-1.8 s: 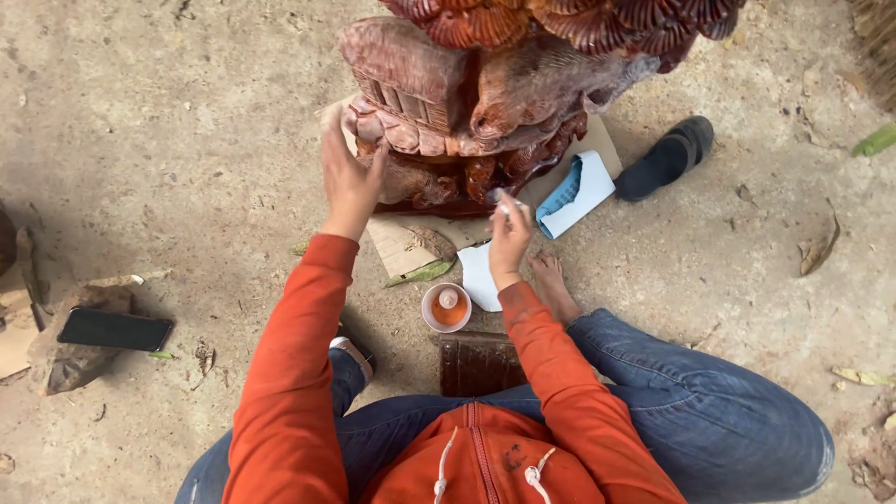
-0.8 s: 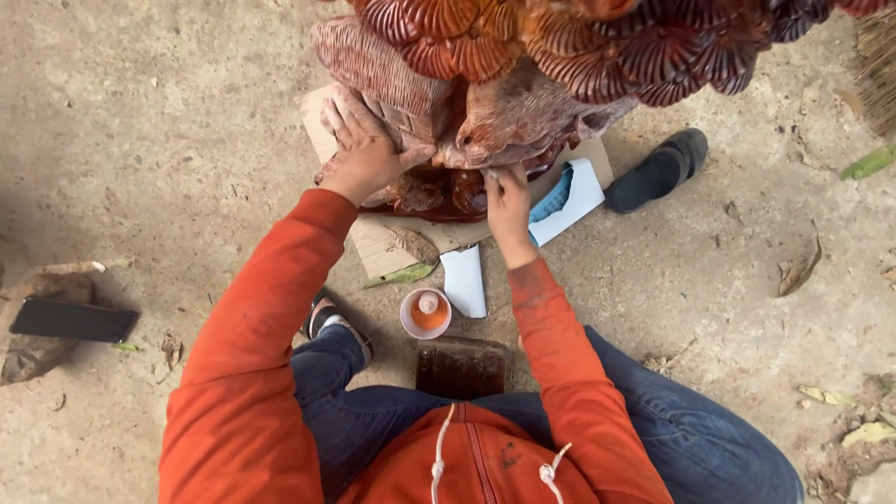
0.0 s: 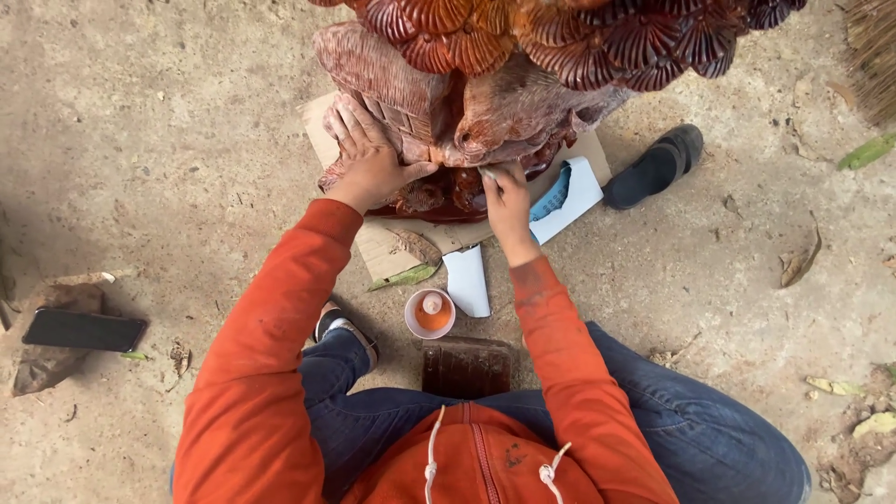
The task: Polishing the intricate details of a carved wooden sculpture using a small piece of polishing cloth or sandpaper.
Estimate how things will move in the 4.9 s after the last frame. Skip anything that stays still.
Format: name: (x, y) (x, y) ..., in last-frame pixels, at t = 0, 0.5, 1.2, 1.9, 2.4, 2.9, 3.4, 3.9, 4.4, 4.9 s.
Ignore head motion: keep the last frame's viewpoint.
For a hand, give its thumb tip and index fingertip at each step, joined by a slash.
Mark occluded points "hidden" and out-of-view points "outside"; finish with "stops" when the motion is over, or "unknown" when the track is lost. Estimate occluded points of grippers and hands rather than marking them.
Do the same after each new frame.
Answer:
small folded piece of white-blue sandpaper: (490, 176) (482, 189) (473, 204) (488, 198) (465, 185) (475, 197) (460, 179) (455, 175) (472, 193) (460, 180)
left hand: (446, 167)/(361, 109) (439, 177)/(374, 123) (440, 177)/(369, 109) (430, 192)/(358, 108) (425, 198)/(365, 119) stops
right hand: (492, 169)/(483, 167) (472, 151)/(466, 145) (476, 213)/(472, 204) (491, 207)/(487, 186) (484, 195)/(466, 178) (483, 204)/(477, 189) (464, 192)/(461, 175) (460, 186)/(456, 177) (484, 208)/(470, 189) (473, 187)/(462, 171)

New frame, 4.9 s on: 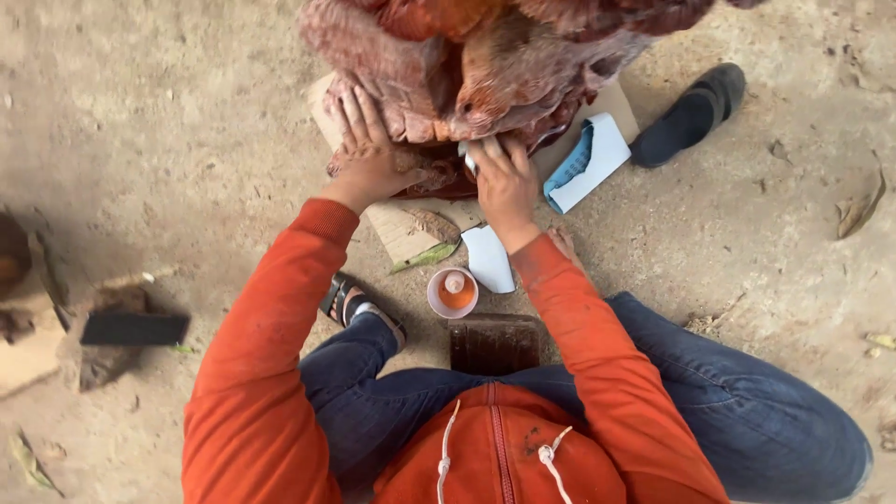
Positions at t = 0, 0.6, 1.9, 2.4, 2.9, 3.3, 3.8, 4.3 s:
small folded piece of white-blue sandpaper: (468, 155) (517, 180) (506, 143) (502, 147) (501, 149) (500, 159) (477, 157) (498, 156)
right hand: (482, 161)/(470, 145) (518, 183)/(516, 173) (494, 143)/(506, 146) (493, 141)/(497, 142) (486, 137)/(495, 136) (496, 155)/(496, 152) (486, 149)/(477, 139) (494, 148)/(494, 142)

